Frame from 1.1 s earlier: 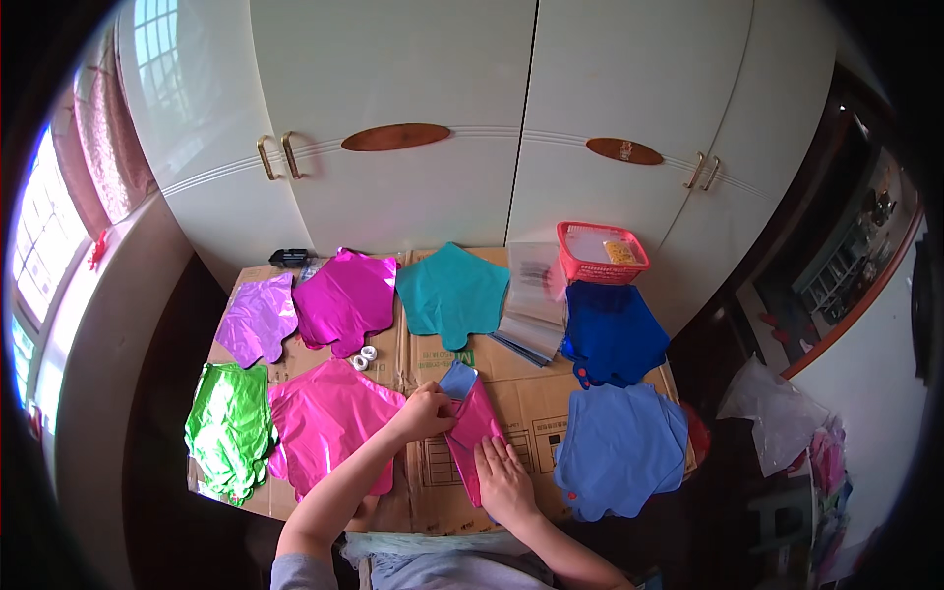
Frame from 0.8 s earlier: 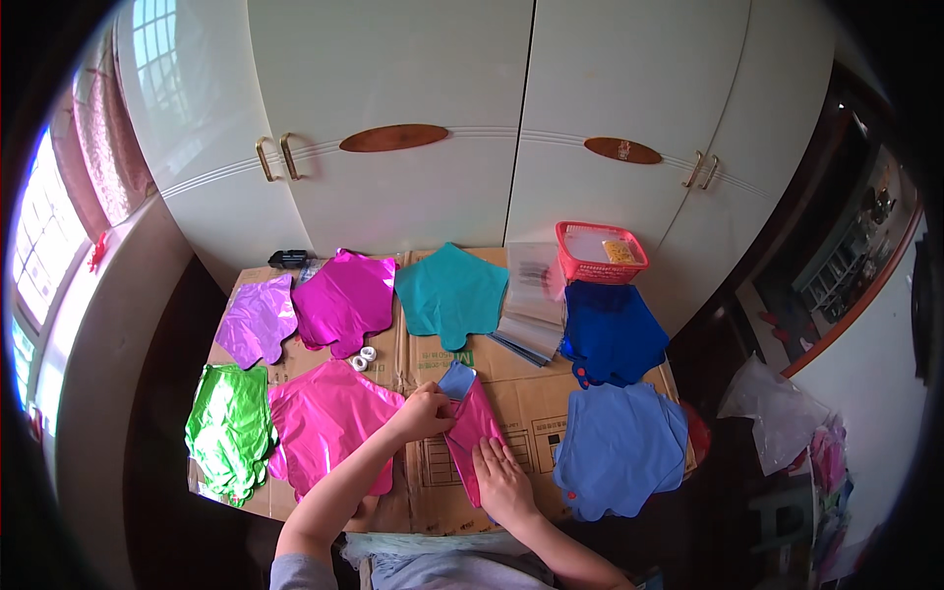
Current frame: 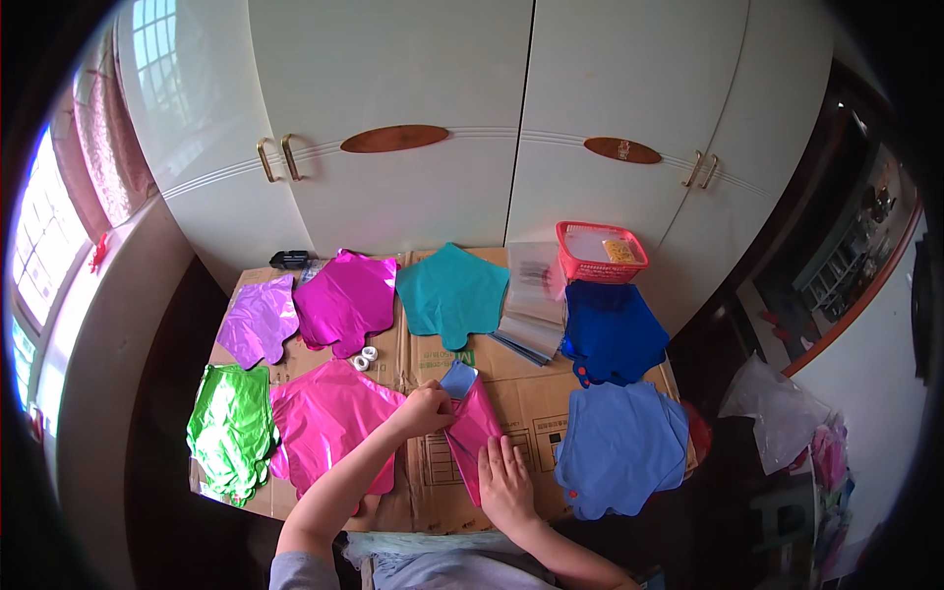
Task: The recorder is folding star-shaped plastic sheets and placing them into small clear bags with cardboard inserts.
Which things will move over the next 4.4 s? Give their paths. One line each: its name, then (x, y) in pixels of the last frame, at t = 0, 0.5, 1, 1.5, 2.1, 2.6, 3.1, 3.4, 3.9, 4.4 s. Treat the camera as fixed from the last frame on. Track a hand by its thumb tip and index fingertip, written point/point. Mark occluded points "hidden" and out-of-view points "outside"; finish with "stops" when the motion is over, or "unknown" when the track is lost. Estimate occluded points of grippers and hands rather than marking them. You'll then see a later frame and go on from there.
left hand: (452, 421)/(447, 416) (450, 419)/(446, 413) (450, 418)/(445, 412) (450, 418)/(445, 410) (451, 417)/(445, 409) (450, 416)/(446, 408) (488, 448)/(498, 425) (493, 452)/(499, 418) (481, 420)/(481, 380) (460, 399)/(454, 386)
right hand: (485, 472)/(486, 448) (482, 476)/(481, 454) (482, 477)/(480, 455) (484, 480)/(481, 459) (486, 485)/(482, 465) stops

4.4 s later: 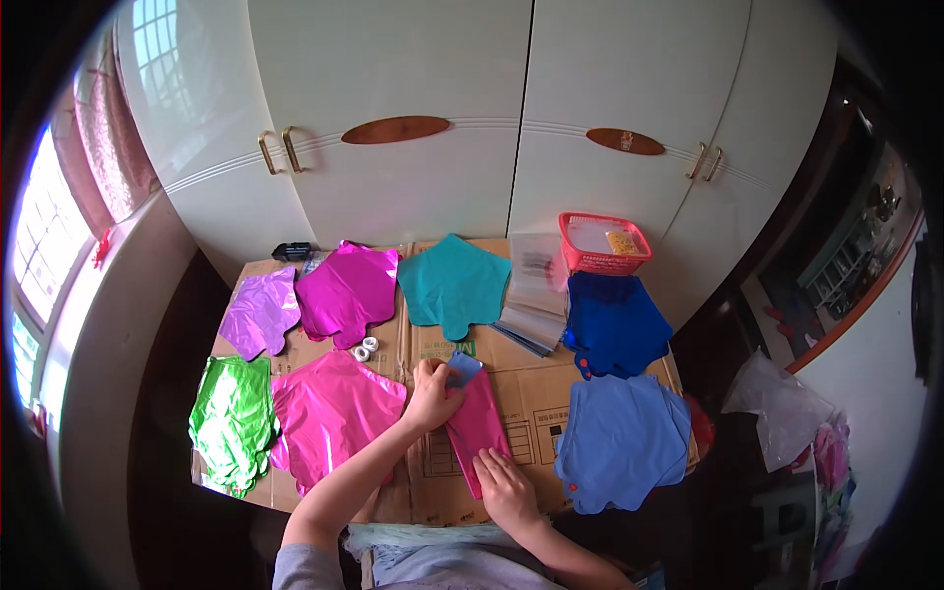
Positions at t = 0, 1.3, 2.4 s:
left hand: (461, 390)/(455, 377) (454, 416)/(447, 406) (454, 415)/(444, 406)
right hand: (485, 479)/(479, 459) (502, 483)/(498, 464) (484, 463)/(497, 431)

